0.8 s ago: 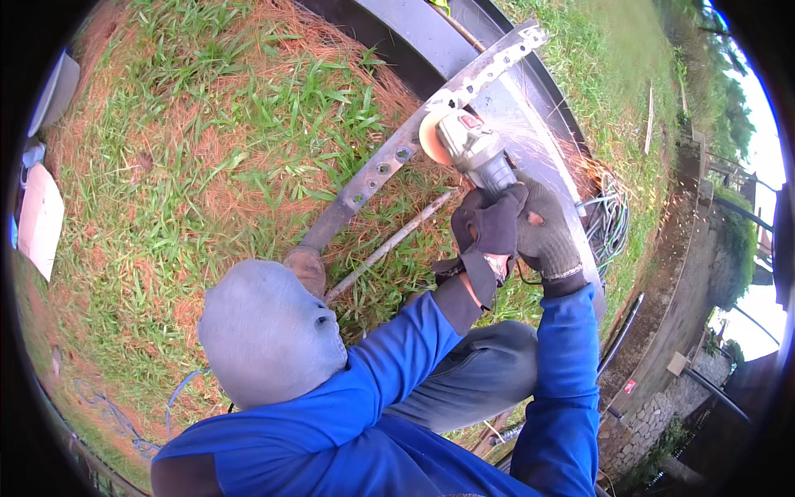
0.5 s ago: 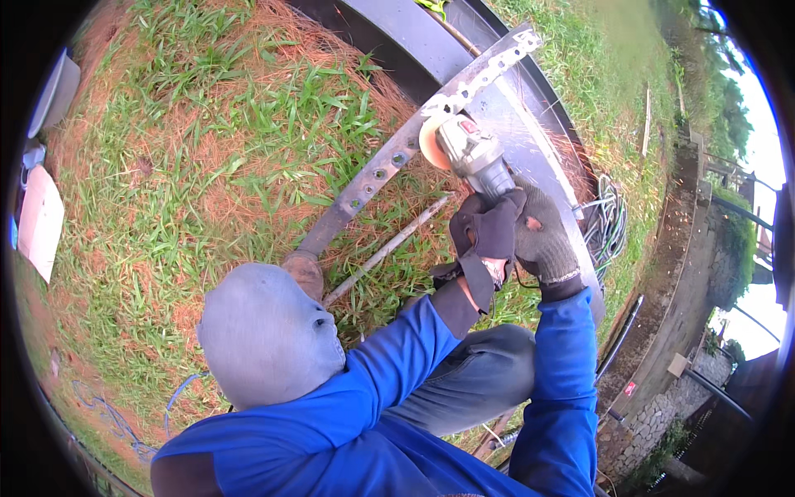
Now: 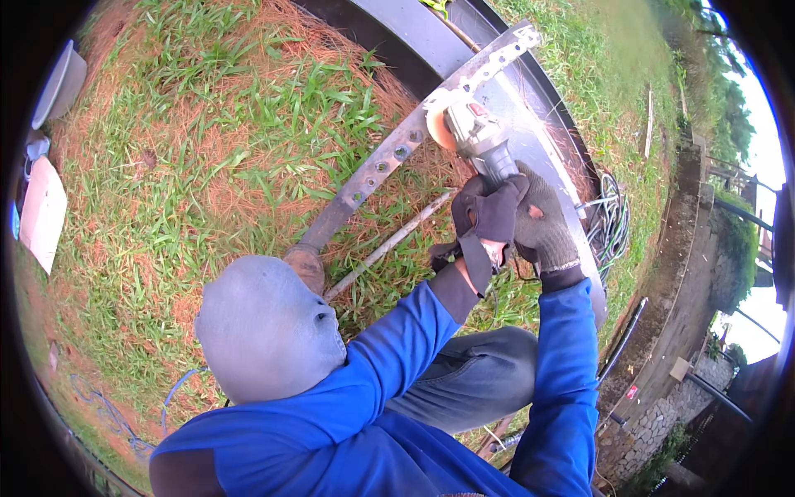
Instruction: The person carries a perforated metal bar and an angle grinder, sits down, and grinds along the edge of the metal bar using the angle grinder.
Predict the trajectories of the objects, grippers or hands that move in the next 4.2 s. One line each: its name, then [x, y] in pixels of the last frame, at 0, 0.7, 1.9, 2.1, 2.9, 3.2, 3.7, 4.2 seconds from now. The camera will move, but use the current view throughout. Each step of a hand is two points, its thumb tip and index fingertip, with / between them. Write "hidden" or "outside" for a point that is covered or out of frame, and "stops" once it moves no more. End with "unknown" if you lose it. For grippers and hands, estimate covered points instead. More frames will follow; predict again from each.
angle grinder: [478, 140] [453, 175] [454, 164] [454, 162] [457, 148] [458, 152] [461, 158] [446, 158]
left hand: [512, 182]/[512, 174] [493, 197]/[498, 200] [504, 190]/[500, 201] [501, 188]/[502, 194] [503, 181]/[508, 187] [506, 186]/[508, 184] [506, 184]/[508, 193] [493, 183]/[500, 187]
right hand: [493, 189]/[498, 176] [478, 232]/[495, 201] [472, 221]/[492, 200] [471, 217]/[489, 197] [473, 206]/[491, 186] [475, 209]/[490, 188] [478, 214]/[495, 197] [465, 211]/[483, 194]

